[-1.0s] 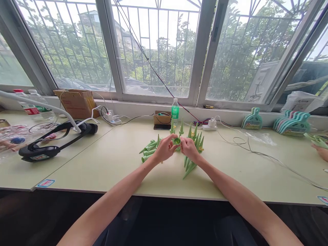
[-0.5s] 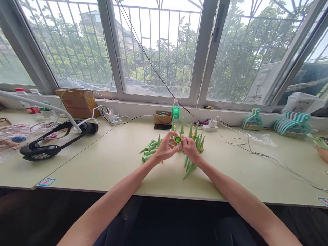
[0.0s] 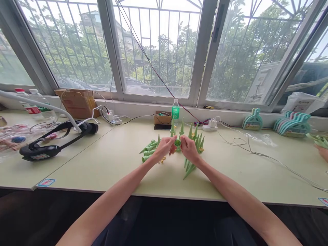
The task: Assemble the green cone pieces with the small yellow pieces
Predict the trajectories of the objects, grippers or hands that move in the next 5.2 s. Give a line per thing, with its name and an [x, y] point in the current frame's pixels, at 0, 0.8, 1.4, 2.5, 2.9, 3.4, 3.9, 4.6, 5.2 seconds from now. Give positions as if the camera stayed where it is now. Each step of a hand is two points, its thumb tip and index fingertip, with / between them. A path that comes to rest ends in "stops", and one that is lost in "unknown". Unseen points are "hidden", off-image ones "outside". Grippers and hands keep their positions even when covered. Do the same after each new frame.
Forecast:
left hand: [178, 136]/[175, 147] [179, 139]/[175, 146] [180, 142]/[177, 145] [180, 143]/[177, 142] [180, 140]/[179, 143] [177, 137]/[177, 146] stops
right hand: [181, 137]/[182, 145] [180, 137]/[183, 145] [181, 137]/[183, 145] [181, 136]/[183, 145] [181, 137]/[182, 146] [174, 142]/[179, 149] [174, 143]/[178, 149] [172, 144]/[177, 150] [172, 144]/[180, 153]

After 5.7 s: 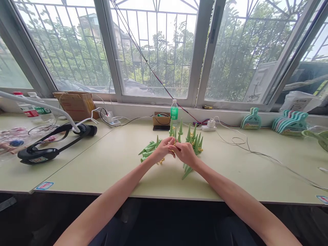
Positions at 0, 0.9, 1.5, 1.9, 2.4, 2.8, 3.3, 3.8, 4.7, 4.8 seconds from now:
green plastic cone: [175, 136] [174, 144] [174, 149] [173, 157] [173, 160] stops
left hand: [176, 139]/[177, 145] [176, 138]/[176, 144] [179, 144]/[173, 149] [174, 150]/[167, 152] [173, 153]/[168, 155] [173, 150]/[168, 156] [172, 146]/[173, 150] [173, 149]/[174, 153] stops
right hand: [170, 146]/[176, 154] [172, 143]/[177, 152] [180, 137]/[184, 146] [179, 137]/[183, 147] [178, 138]/[183, 148] [178, 138]/[183, 148] stops

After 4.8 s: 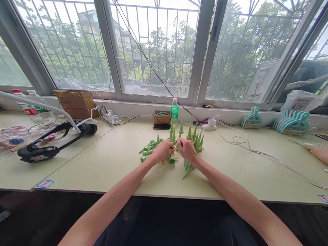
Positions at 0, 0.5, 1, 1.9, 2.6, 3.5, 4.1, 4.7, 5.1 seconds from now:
small yellow piece: hidden hidden [174, 143] [175, 140] [175, 138] [175, 138] stops
left hand: [173, 149]/[173, 152] [174, 149]/[172, 153] [173, 147]/[172, 152] [175, 139]/[173, 143] [176, 137]/[173, 141] [176, 137]/[172, 144] [173, 136]/[171, 143] [177, 152]/[175, 154] [177, 153]/[176, 158]
right hand: [178, 140]/[182, 147] [177, 142]/[181, 148] [176, 143]/[176, 146] [176, 143]/[175, 140] [176, 141]/[176, 143] stops

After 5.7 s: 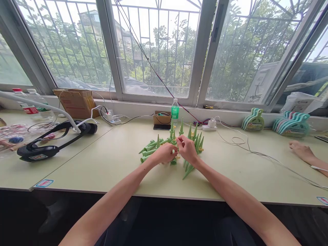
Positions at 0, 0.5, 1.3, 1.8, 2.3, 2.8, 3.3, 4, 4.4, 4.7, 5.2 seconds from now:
green plastic cone: [173, 161] [172, 152] [174, 143] [173, 144] [173, 145] [173, 146] [172, 143] [170, 139] [169, 137] [167, 135] [167, 135]
left hand: [176, 153]/[177, 156] [175, 148]/[174, 150] [175, 148]/[177, 134] [176, 148]/[174, 147] [176, 149]/[173, 150] [176, 149]/[174, 151] [176, 145]/[172, 148] [176, 142]/[173, 144] [177, 141]/[174, 142] [174, 139]/[171, 141] [174, 137]/[171, 140]

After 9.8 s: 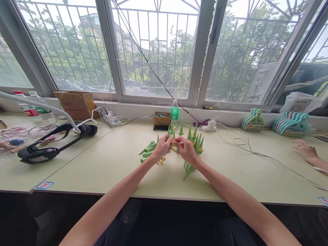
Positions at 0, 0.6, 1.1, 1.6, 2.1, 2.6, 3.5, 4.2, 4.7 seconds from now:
right hand: [175, 142]/[174, 144] [174, 141]/[175, 145] [174, 141]/[176, 146] [174, 141]/[177, 147] [175, 140]/[178, 148] [175, 140]/[179, 148] [176, 139]/[178, 149] [174, 143]/[174, 143] [174, 142]/[175, 145]

